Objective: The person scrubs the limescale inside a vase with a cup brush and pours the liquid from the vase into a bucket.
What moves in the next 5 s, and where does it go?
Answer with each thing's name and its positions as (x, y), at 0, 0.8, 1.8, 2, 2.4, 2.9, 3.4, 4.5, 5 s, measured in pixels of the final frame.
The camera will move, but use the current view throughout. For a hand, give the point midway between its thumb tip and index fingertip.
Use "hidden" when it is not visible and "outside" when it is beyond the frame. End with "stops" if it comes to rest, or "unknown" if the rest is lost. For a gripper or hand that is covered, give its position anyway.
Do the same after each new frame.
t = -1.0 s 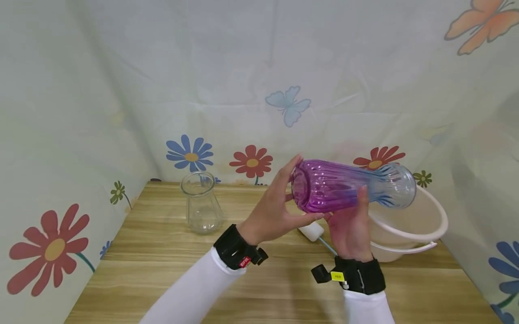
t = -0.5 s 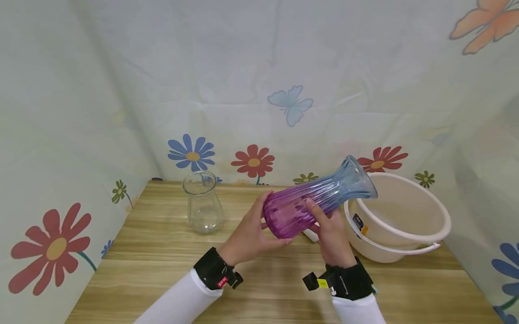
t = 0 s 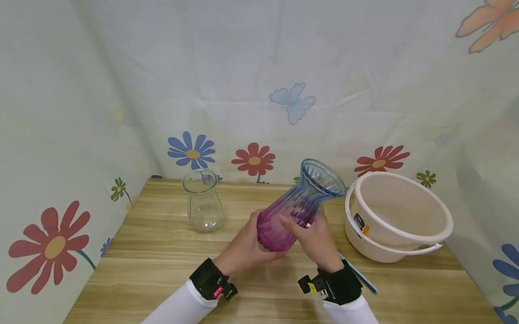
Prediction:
blue and purple glass vase: (297, 209) (277, 225) (226, 241) (212, 242) (188, 241) (172, 230) (162, 219) (151, 211) (150, 210)
left hand: (279, 229) (279, 240) (237, 252) (223, 253) (199, 253) (185, 242) (175, 224) (162, 217) (162, 218)
right hand: (294, 202) (276, 223) (227, 239) (214, 242) (192, 241) (189, 237) (185, 232) (170, 223) (172, 222)

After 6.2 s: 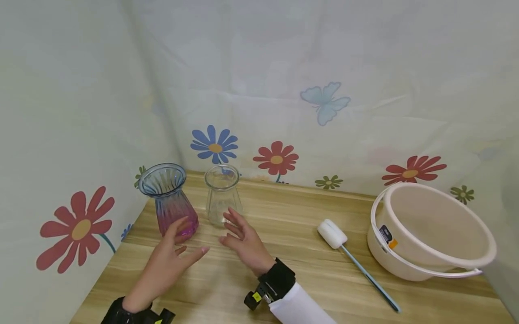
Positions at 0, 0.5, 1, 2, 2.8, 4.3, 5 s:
clear glass vase: (224, 196) (224, 196) (224, 196) (226, 196) (245, 207) (298, 265) (296, 265)
left hand: (204, 228) (223, 205) (226, 187) (235, 184) (256, 196) (312, 258) (309, 259)
right hand: (230, 219) (241, 213) (240, 211) (239, 212) (253, 214) (292, 265) (291, 266)

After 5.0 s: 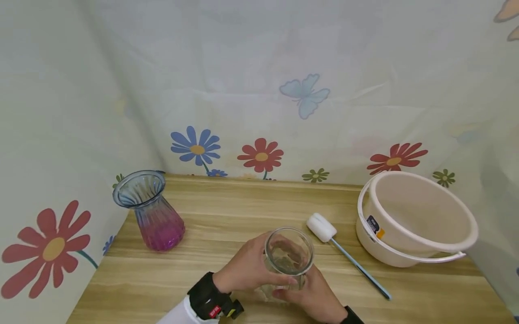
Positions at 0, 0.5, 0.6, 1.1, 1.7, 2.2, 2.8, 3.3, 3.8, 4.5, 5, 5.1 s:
sponge cup brush with blue handle: (345, 254) (345, 254) (345, 254) (345, 254) (345, 254) (344, 254) (344, 253) (347, 246) (343, 237) (346, 231) (364, 234) (369, 238)
right hand: (280, 265) (281, 264) (281, 264) (287, 263) (356, 262) (365, 272) (366, 273) (371, 256) (369, 241) (375, 219) (416, 217) (423, 218)

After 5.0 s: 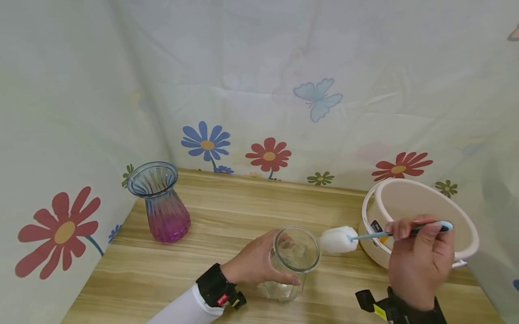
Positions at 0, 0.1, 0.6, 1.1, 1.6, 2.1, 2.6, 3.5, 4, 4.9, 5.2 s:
sponge cup brush with blue handle: (375, 235) (382, 238) (389, 239) (384, 246) (341, 244) (322, 246) (308, 247) (302, 249) stops
right hand: (424, 222) (432, 223) (482, 252) (495, 262) (414, 242) (373, 233) (334, 228) (305, 229) (305, 229) (308, 224) (310, 224)

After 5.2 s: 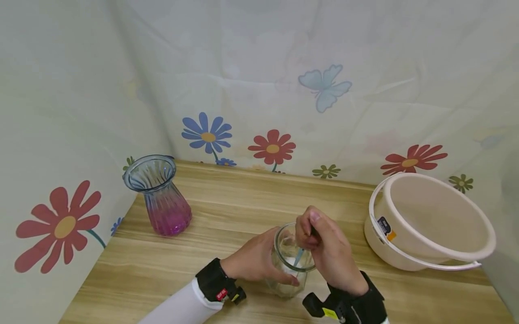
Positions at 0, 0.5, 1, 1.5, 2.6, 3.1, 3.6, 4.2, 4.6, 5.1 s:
sponge cup brush with blue handle: (302, 248) (299, 248) (294, 247) (298, 247) (296, 247) (294, 247) (298, 249) (313, 249) (308, 248) (297, 245)
right hand: (312, 223) (309, 225) (309, 228) (319, 226) (316, 224) (302, 226) (313, 230) (353, 236) (342, 234) (315, 231)

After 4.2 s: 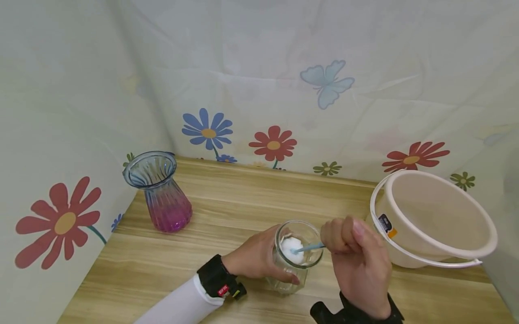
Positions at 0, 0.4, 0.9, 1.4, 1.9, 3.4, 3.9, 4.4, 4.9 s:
sponge cup brush with blue handle: (315, 247) (310, 245) (298, 242) (295, 243) (301, 242) (296, 244) (294, 245) (302, 245) (313, 248)
right hand: (355, 234) (344, 231) (317, 229) (306, 231) (321, 228) (303, 236) (302, 236) (315, 233) (344, 245)

